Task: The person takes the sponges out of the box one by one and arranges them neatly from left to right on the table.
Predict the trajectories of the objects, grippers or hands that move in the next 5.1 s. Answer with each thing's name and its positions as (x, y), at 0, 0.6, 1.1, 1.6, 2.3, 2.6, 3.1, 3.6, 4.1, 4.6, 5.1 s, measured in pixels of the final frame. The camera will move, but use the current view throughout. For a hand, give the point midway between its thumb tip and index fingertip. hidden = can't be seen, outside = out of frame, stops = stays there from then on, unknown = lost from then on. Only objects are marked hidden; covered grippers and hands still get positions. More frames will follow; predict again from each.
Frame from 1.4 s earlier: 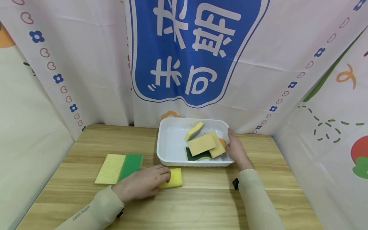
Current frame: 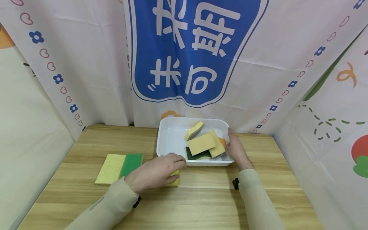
tan sponge with orange backing: (201, 144) (201, 144) (201, 144) (203, 142) (202, 140) (202, 140) (199, 137) (197, 137) (196, 140) (197, 147) (201, 158)
left hand: (177, 172) (191, 160) (197, 152) (199, 146) (198, 144) (194, 142) (193, 140) (190, 138) (187, 142) (187, 147) (191, 159)

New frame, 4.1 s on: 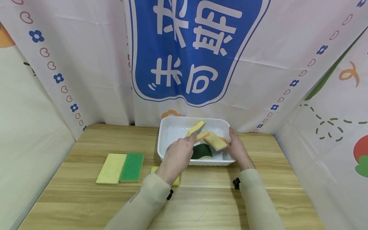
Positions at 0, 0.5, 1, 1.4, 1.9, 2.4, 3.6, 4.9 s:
tan sponge with orange backing: (197, 139) (198, 146) (202, 157) (204, 167) (200, 175) (197, 177) (193, 176) (193, 176)
left hand: (187, 142) (188, 147) (192, 159) (193, 167) (191, 174) (188, 176) (184, 181) (168, 158)

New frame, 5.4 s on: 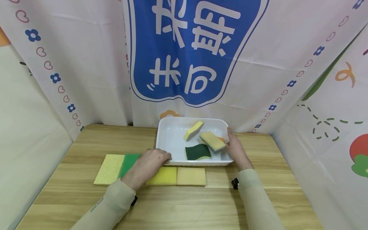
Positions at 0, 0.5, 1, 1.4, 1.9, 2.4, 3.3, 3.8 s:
pale yellow sponge with green backing: (213, 141) (213, 141) (214, 145) (213, 143) (213, 142) (215, 140) (213, 144) (211, 152)
right hand: (223, 136) (224, 133) (218, 134) (207, 143) (208, 146) (212, 142) (212, 147) (210, 154)

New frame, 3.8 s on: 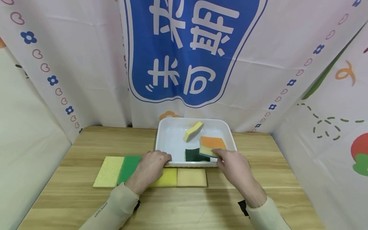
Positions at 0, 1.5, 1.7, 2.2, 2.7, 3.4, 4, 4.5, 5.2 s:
pale yellow sponge with green backing: (211, 153) (220, 173) (220, 174) stops
right hand: (210, 155) (219, 175) (219, 176) (219, 177) (219, 179) (216, 180) (215, 181) (212, 171) (207, 154)

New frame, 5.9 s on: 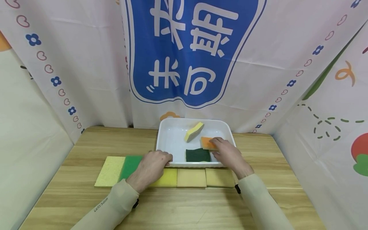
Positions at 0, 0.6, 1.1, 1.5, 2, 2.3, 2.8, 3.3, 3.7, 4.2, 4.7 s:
orange-topped sponge: (213, 144) (213, 144) (213, 145) (213, 145) (213, 145) (214, 145) (217, 147) (224, 151) (232, 156) (241, 160) (246, 164)
right hand: (206, 147) (205, 145) (206, 144) (206, 145) (207, 144) (209, 144) (213, 146) (222, 150) (230, 155) (239, 160) (243, 164)

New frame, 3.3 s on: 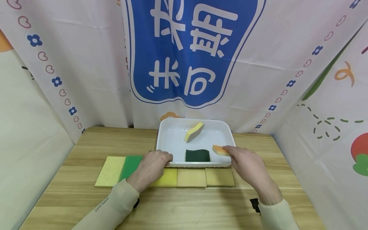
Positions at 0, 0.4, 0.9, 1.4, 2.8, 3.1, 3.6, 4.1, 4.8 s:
orange-topped sponge: (224, 151) (232, 156) (241, 160) (246, 164) (246, 171) (246, 172) (246, 174) stops
right hand: (222, 150) (230, 155) (239, 160) (243, 164) (242, 169) (242, 169) (242, 173) (241, 176) (238, 179)

